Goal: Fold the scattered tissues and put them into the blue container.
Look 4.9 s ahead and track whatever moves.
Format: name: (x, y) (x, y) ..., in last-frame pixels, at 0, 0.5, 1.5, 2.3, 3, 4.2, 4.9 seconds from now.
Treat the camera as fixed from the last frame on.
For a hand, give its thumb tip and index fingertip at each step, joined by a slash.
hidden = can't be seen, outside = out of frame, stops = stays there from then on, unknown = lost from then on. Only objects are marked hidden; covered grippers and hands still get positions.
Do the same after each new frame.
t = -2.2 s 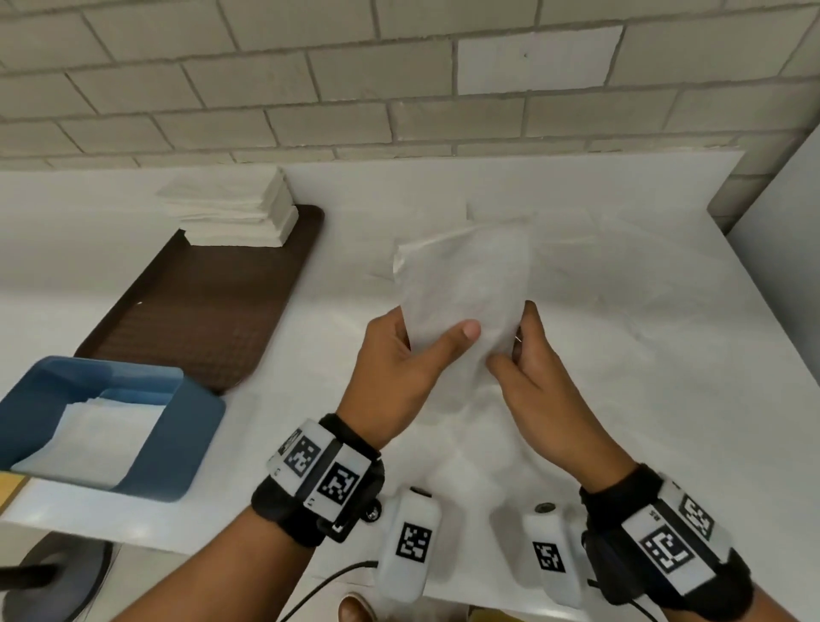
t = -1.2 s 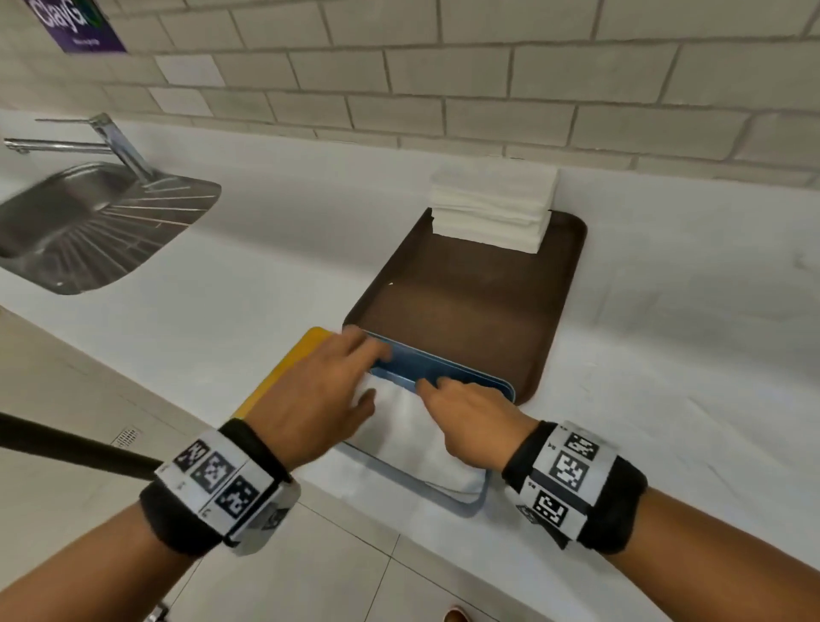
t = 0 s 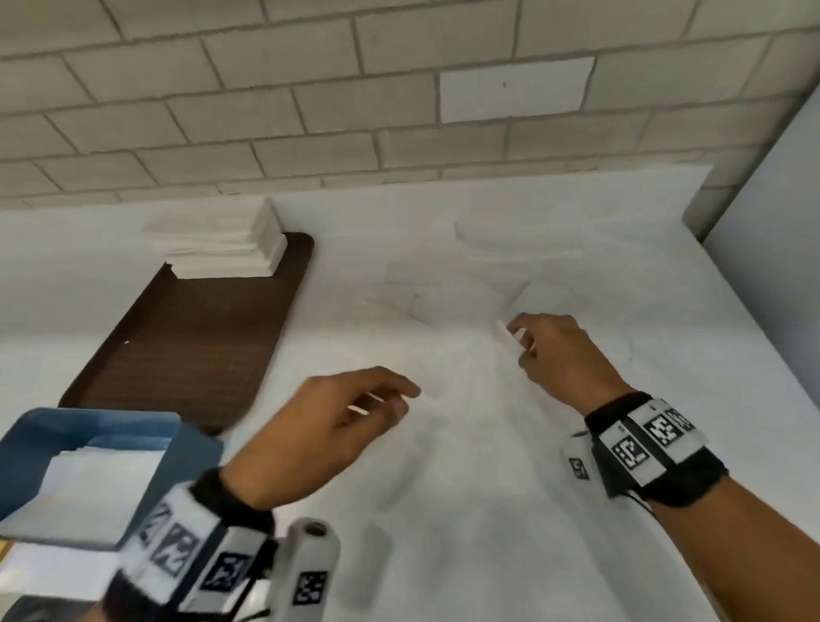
white tissue: (493, 378) (381, 401) (381, 414) (353, 375) (90, 417) (89, 496) (89, 496)
left hand: (410, 410)/(426, 391) (376, 381)/(385, 382) (306, 359)/(379, 354) (370, 388)/(369, 367) (73, 394)/(72, 373) (77, 488)/(100, 485) (456, 405)/(461, 409)
right hand: (528, 353)/(508, 333) (428, 296)/(431, 302) (437, 426)/(434, 401) (384, 405)/(370, 375) (206, 417)/(188, 396) (399, 366)/(394, 339) (523, 346)/(505, 324)

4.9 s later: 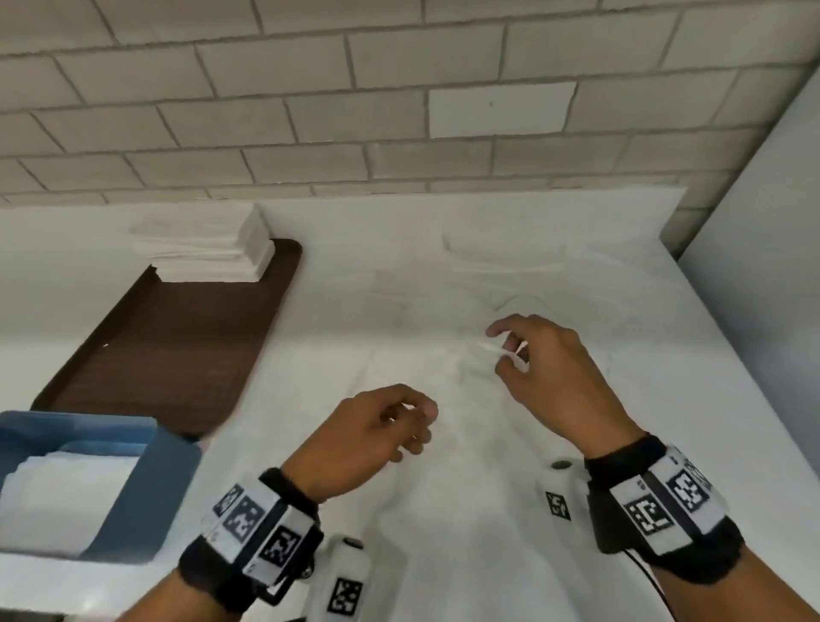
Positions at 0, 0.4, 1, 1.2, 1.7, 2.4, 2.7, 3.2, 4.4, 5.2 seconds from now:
white tissue: (480, 391) (448, 397) (329, 458) (313, 451) (401, 399) (371, 402) (268, 382) (7, 478) (73, 489) (73, 489)
left hand: (436, 413)/(441, 417) (444, 390)/(458, 395) (315, 438)/(325, 433) (291, 429)/(304, 419) (393, 389)/(397, 375) (375, 428)/(370, 412) (284, 400)/(270, 372) outside (4, 484)/outside (431, 356)/(427, 338)
right hand: (503, 356)/(485, 334) (443, 511)/(432, 503) (435, 346)/(420, 341) (432, 332)/(436, 337) (414, 389)/(423, 369) (385, 418)/(388, 396) (336, 418)/(320, 410) (110, 489)/(73, 478) (448, 423)/(431, 380) (451, 400)/(449, 400)

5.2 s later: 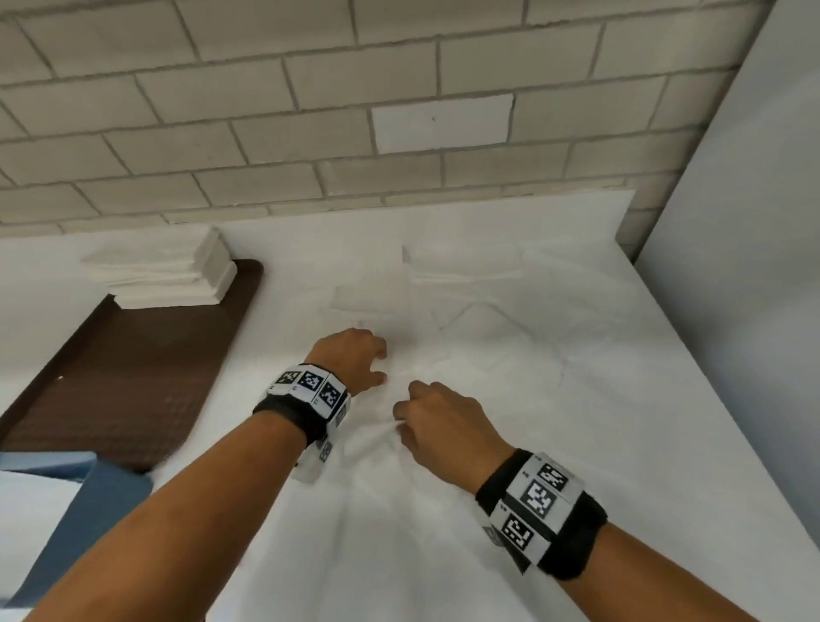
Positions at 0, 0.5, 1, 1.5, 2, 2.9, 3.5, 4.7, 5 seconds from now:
white tissue: (404, 442) (470, 371) (355, 349) (228, 388) (10, 493) outside outside (103, 498) (103, 498)
white tissue: hidden hidden hidden hidden hidden hidden hidden (464, 436) (471, 388)
left hand: (386, 371)/(385, 353) (396, 378)/(391, 367) (348, 337)/(354, 343) (333, 373)/(338, 360) (228, 437)/(229, 420) outside/(8, 480) (9, 526)/(55, 471) (451, 454)/(454, 416) (425, 387)/(435, 381)
right hand: (398, 416)/(399, 416) (518, 343)/(510, 351) (436, 349)/(434, 317) (337, 387)/(372, 342) (286, 449)/(267, 429) (51, 520)/(44, 491) (22, 509)/outside (486, 410)/(469, 405) (507, 362)/(496, 360)

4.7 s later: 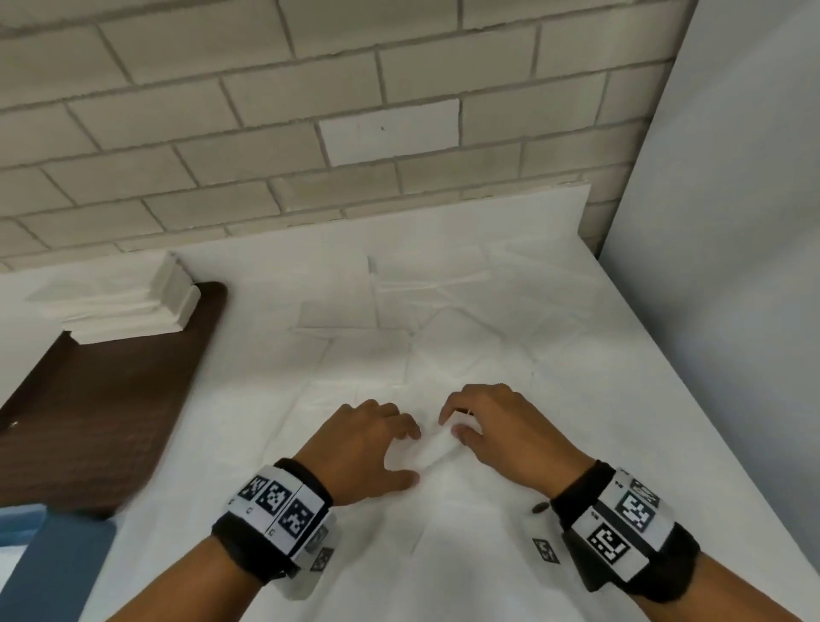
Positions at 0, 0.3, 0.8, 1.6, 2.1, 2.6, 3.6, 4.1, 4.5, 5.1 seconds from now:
white tissue: (433, 449) (437, 401) (401, 415) (416, 397) (384, 395) (237, 498) outside outside outside outside
left hand: (422, 468)/(424, 428) (388, 403)/(399, 395) (311, 349)/(309, 342) (409, 363)/(415, 355) (367, 360)/(382, 355) (277, 428)/(299, 415) outside outside outside (70, 522)/(108, 504)
right hand: (452, 421)/(435, 417) (466, 371)/(455, 370) (472, 366)/(450, 366) (445, 352)/(472, 304) (422, 365)/(423, 336) (284, 433)/(293, 388) (73, 487)/(30, 477) outside outside (421, 497)/(389, 460)

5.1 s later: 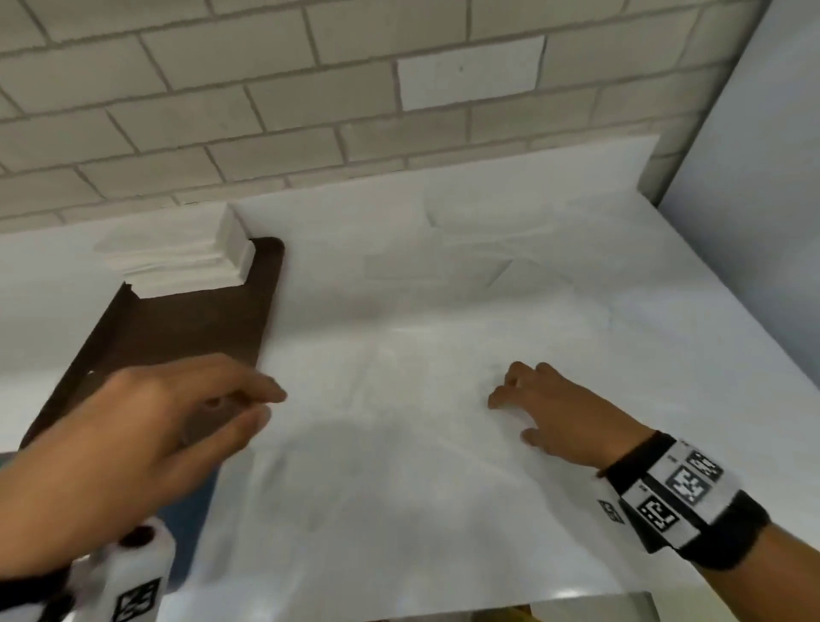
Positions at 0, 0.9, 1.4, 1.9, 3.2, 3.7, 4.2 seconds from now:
white tissue: (66, 549) (283, 481) (283, 481) (283, 481) hidden hidden hidden
white tissue: (493, 442) (676, 400) (534, 375) (535, 324) (30, 539) (70, 534) (70, 534)
left hand: (262, 423)/(278, 414) (472, 290)/(474, 301) (535, 340)/(526, 338) (530, 330)/(531, 316) outside (45, 552)/(49, 550) (456, 355)/(473, 345)
right hand: (520, 429)/(484, 397) (703, 345)/(671, 353) (568, 286)/(567, 232) (590, 327)/(583, 293) (119, 496)/(94, 484) (177, 440)/(141, 424) (642, 445)/(606, 392)

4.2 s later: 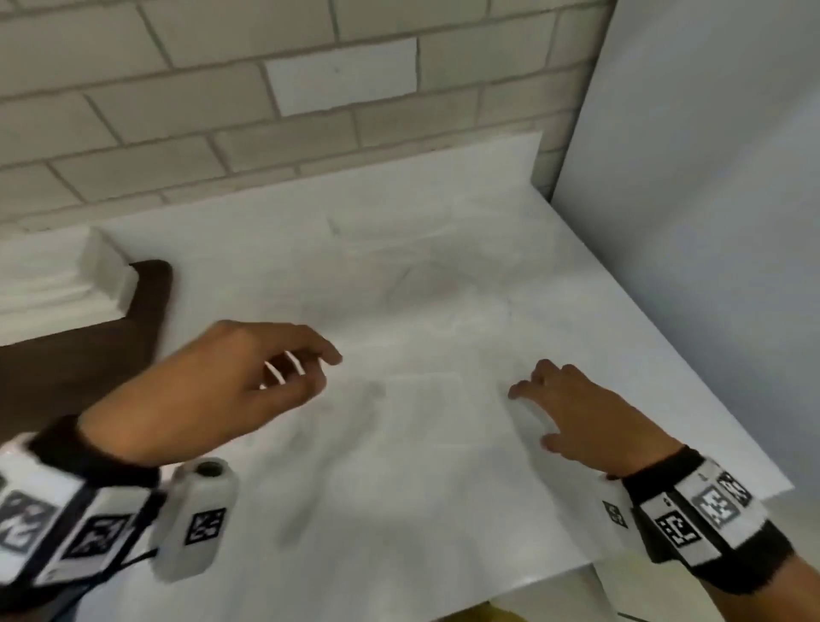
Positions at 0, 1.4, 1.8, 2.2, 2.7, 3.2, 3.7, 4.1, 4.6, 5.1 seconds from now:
white tissue: (410, 417) (418, 314) (488, 333) (432, 366) (345, 390) (31, 429) outside outside hidden hidden
white tissue: hidden hidden hidden hidden hidden hidden hidden hidden (469, 420) (495, 397)
left hand: (329, 384)/(346, 370) (350, 260)/(367, 255) (450, 280)/(471, 280) (402, 349)/(396, 335) (343, 405)/(340, 388) (13, 417)/outside outside outside (98, 441)/(104, 435) (473, 424)/(468, 409)
right hand: (538, 435)/(505, 389) (549, 367)/(543, 365) (515, 282)/(531, 306) (449, 328)/(441, 334) (378, 404)/(345, 372) (181, 435)/(141, 411) outside outside (499, 417)/(482, 375) (529, 361)/(521, 370)

